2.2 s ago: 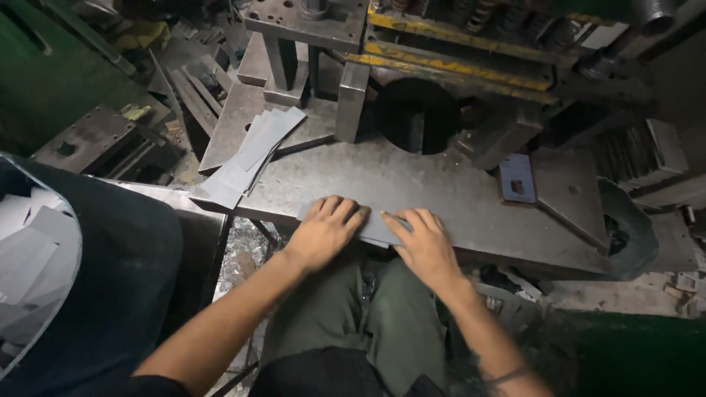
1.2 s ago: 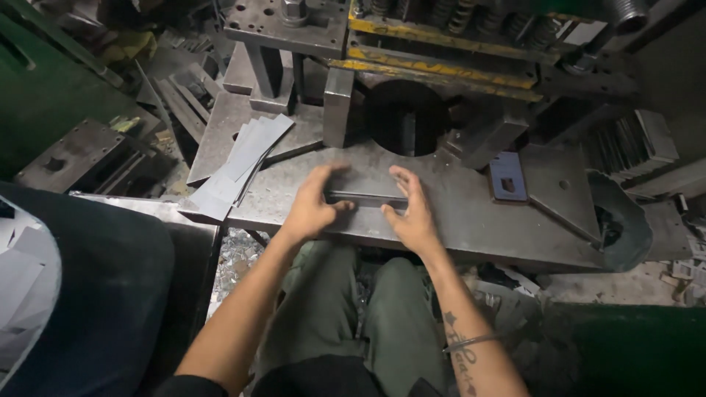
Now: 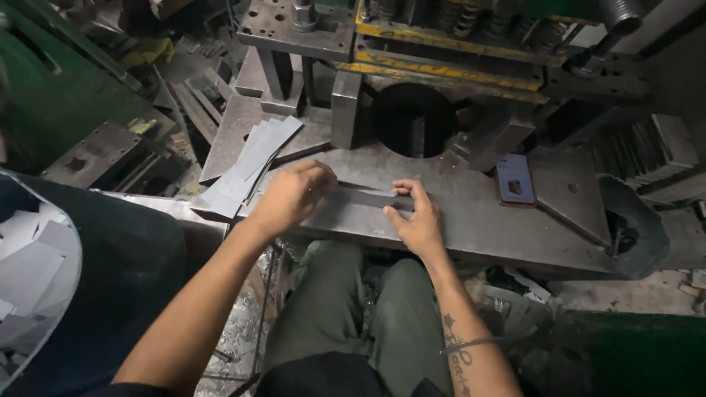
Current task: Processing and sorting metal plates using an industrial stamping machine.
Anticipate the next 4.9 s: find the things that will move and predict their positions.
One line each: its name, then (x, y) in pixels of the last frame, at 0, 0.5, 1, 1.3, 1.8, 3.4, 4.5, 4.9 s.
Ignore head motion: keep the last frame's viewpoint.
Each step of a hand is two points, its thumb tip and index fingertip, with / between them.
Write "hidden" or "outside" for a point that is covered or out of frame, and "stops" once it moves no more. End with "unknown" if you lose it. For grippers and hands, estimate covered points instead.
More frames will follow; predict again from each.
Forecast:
thin stack of short grey metal strips: (374, 198) (363, 200) (358, 208) (355, 207) (356, 208) (338, 233) (340, 208) (359, 199)
few long grey metal strips: (349, 195) (269, 142) (304, 159) (273, 139) (259, 161) (249, 165) stops
left hand: (329, 189)/(329, 188) (250, 160)/(246, 157) (290, 178)/(288, 177) (262, 167)/(260, 169) (256, 190)/(261, 177) (55, 297)/(32, 261) unknown
right hand: (388, 211)/(395, 187) (386, 210)/(389, 203) (363, 225)/(384, 205) (372, 218)/(383, 208) (375, 220)/(384, 207) (353, 249)/(356, 238) (355, 215)/(359, 204) (373, 208)/(379, 199)

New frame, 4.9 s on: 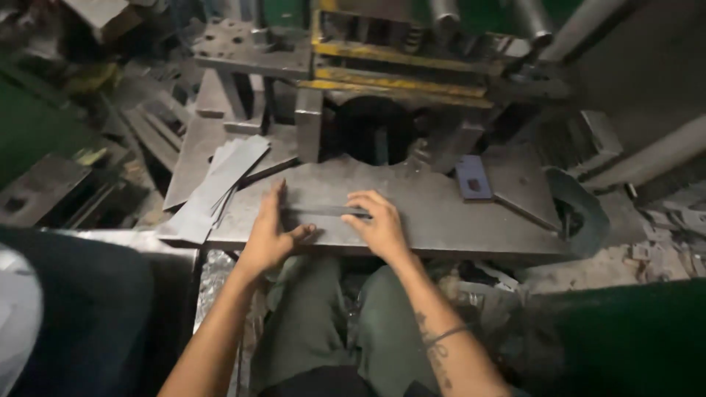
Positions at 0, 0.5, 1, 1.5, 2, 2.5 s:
thin stack of short grey metal strips: (325, 212) (330, 208) (242, 194) (270, 172) (276, 168) (275, 165)
left hand: (311, 228)/(282, 177) (306, 221)/(305, 208) (245, 221)/(237, 223) (268, 198)/(261, 188) (290, 194)/(266, 183) (281, 187)/(268, 181)
right hand: (340, 219)/(345, 210) (348, 218)/(351, 182) (346, 216)/(366, 184) (347, 215)/(362, 187) (346, 216)/(357, 189) (345, 215)/(355, 189)

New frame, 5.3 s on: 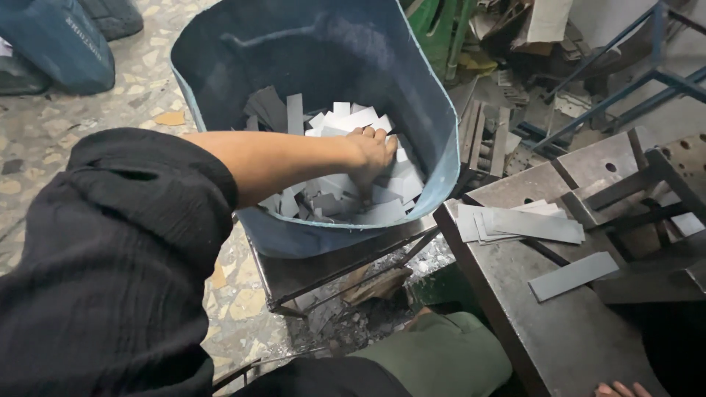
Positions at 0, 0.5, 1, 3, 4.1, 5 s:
thick bunch of grey metal strips: hidden hidden hidden (383, 140) (349, 81) hidden
left hand: (369, 177)/(395, 137) (386, 175)/(371, 154) (391, 180)/(388, 161) (383, 166)/(389, 135) (367, 66)/(355, 34) unknown

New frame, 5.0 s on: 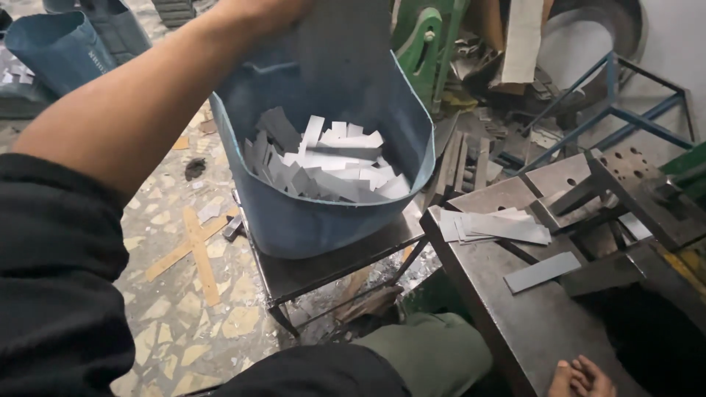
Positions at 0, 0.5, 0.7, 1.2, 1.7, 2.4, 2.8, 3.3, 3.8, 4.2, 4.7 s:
thick bunch of grey metal strips: hidden hidden (438, 61) (570, 260) outside outside (609, 391) (612, 396) outside outside outside
right hand: (565, 366)/(584, 366) (569, 366)/(583, 364) (569, 364)/(582, 362) outside outside outside outside outside outside outside outside

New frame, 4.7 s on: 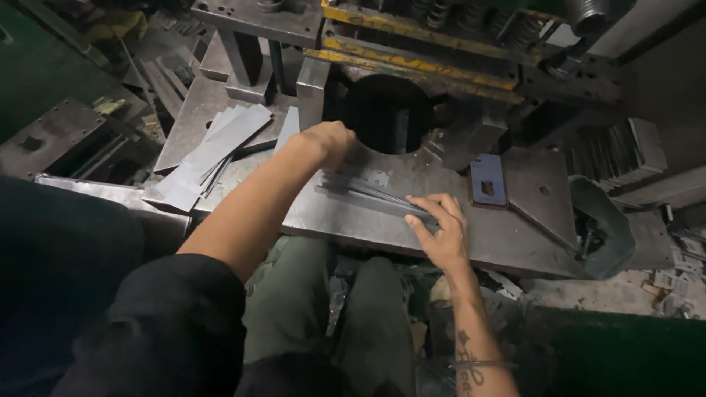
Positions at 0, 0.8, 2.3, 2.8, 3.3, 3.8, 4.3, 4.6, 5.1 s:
thick bunch of grey metal strips: (377, 200) (379, 198) (396, 192) (399, 188) (398, 189) (397, 189) (393, 189) (394, 191) (390, 194)
few long grey metal strips: hidden hidden hidden hidden hidden hidden (342, 170) (348, 219) (336, 217)
left hand: (336, 166)/(343, 155) (373, 181)/(371, 177) (370, 176)/(363, 164) (379, 185)/(369, 147) (384, 204)/(379, 164) (356, 186)/(366, 171) (339, 127)/(340, 155) (361, 171)/(360, 165) (355, 170)/(353, 164)
right hand: (406, 218)/(407, 199) (406, 214)/(422, 186) (405, 208)/(436, 159) (405, 209)/(450, 158) (403, 212)/(437, 162) (400, 211)/(439, 160) (402, 211)/(438, 162) stops

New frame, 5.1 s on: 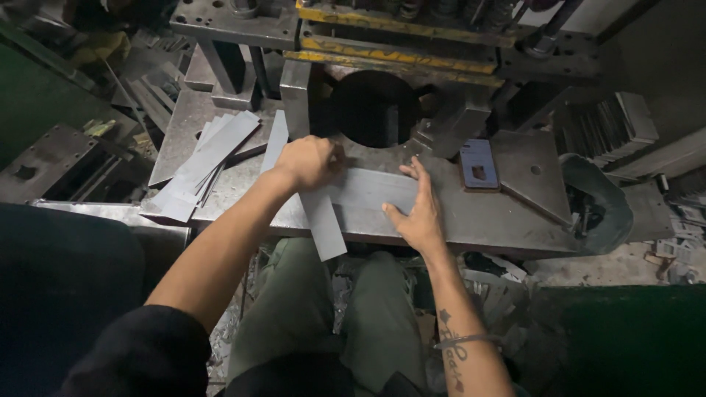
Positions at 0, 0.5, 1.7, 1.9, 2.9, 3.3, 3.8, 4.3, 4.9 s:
thick bunch of grey metal strips: (373, 191) (370, 190) (370, 189) (370, 193) (379, 193) (379, 193) (381, 184) (382, 184) (387, 185)
few long grey metal strips: (321, 218) (256, 169) (211, 151) stops
left hand: (336, 170)/(334, 164) (236, 130)/(237, 117) (204, 149)/(192, 142) (329, 211)/(332, 167) (355, 205)/(359, 169) (359, 205)/(366, 172) (364, 193)/(366, 166) (364, 197)/(367, 167) (357, 201)/(360, 174)
right hand: (384, 210)/(414, 159) (382, 211)/(404, 163) (383, 210)/(396, 170) (385, 210)/(394, 173) (390, 208)/(417, 153) (392, 207)/(388, 176) (394, 197)/(396, 172) (397, 199)/(402, 166) (401, 198)/(415, 156)

